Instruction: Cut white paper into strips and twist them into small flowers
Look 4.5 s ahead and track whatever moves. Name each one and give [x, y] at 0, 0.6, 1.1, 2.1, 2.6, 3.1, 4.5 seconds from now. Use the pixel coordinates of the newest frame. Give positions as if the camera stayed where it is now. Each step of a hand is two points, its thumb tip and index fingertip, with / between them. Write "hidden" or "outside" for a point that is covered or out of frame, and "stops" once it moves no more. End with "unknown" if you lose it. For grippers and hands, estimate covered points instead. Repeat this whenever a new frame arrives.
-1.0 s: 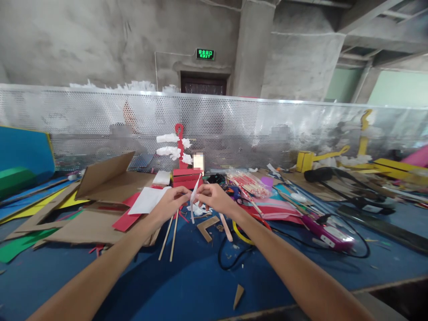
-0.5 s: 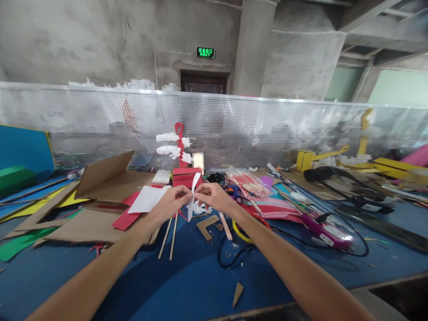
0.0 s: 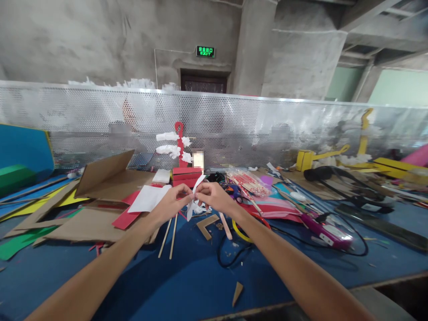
left hand: [194, 195]/[192, 198] [194, 196]/[192, 200] [195, 198]/[193, 199] [193, 197]/[192, 201] [193, 197]/[192, 201] [191, 197]/[190, 199] [181, 195]/[183, 195]

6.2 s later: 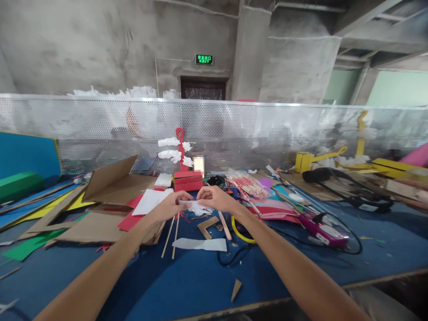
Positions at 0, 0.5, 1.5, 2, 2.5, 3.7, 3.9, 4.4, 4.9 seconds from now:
white paper strip: [189, 204] [198, 207] [194, 208] [197, 208] [199, 206] [192, 202] stops
left hand: [193, 206]/[194, 202] [196, 207]/[192, 210] [196, 210]/[191, 215] [196, 211]/[193, 214] [198, 209]/[195, 211] [193, 196]/[193, 196] stops
right hand: [199, 205]/[198, 203] [198, 219]/[194, 206] [198, 207]/[196, 209] [200, 203]/[196, 201] [200, 197]/[197, 198] [197, 201]/[193, 191] [196, 199]/[193, 194] [193, 203]/[193, 197] [197, 200]/[195, 199]

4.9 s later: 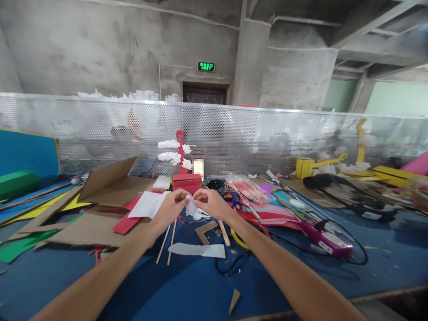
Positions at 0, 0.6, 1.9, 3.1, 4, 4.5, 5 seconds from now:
left hand: [190, 200]/[191, 199] [190, 199]/[191, 198] [191, 205]/[191, 208] stops

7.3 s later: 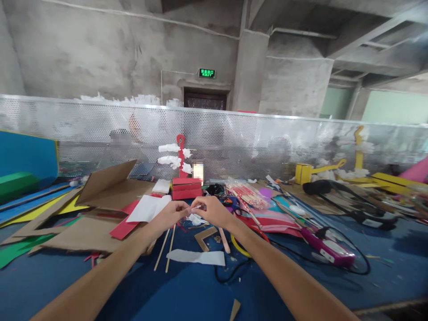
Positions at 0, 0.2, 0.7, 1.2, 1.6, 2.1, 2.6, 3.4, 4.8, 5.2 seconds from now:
left hand: [193, 210]/[190, 216] [192, 209]/[190, 215] [192, 209]/[191, 214] [191, 209]/[190, 212] [192, 209]/[191, 212] [192, 209]/[190, 213] [191, 208]/[189, 212] [191, 208]/[188, 213] [198, 257]/[198, 248] [196, 263]/[196, 260]
right hand: [192, 211]/[192, 210] [192, 209]/[193, 210] [195, 206]/[194, 210] [196, 203]/[196, 205] [197, 200]/[202, 212] [193, 209]/[194, 209] [195, 209]/[193, 208] [197, 209]/[194, 210] [206, 213]/[204, 213] [204, 213]/[204, 213]

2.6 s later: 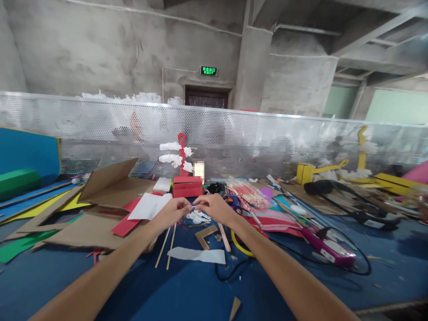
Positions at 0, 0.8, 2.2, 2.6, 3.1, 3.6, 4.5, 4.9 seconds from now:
white paper strip: [197, 255] [197, 255] [197, 255] [198, 254] [198, 253] [200, 243] [195, 210] [194, 210]
left hand: [192, 207]/[190, 211] [192, 207]/[189, 211] [199, 255]/[199, 246] [197, 261]/[197, 258] [197, 255]/[198, 253] [198, 243]/[197, 244] [196, 209]/[192, 214] [195, 207]/[192, 211]
right hand: [196, 208]/[194, 207] [198, 207]/[195, 209] [206, 211]/[205, 212] [205, 212]/[205, 212] [202, 209]/[202, 211] [200, 208]/[201, 212] [199, 205]/[197, 196] [197, 209]/[194, 198]

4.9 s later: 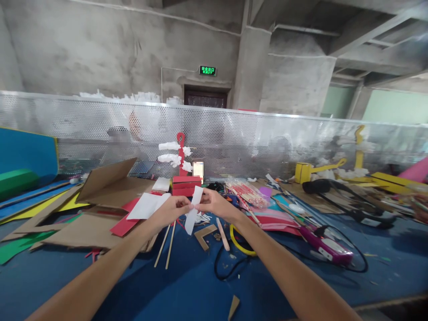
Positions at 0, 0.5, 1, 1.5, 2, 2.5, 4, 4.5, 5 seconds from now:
right hand: [196, 208]/[193, 197] [197, 206]/[196, 196] [194, 206]/[197, 204] [192, 209]/[196, 206] stops

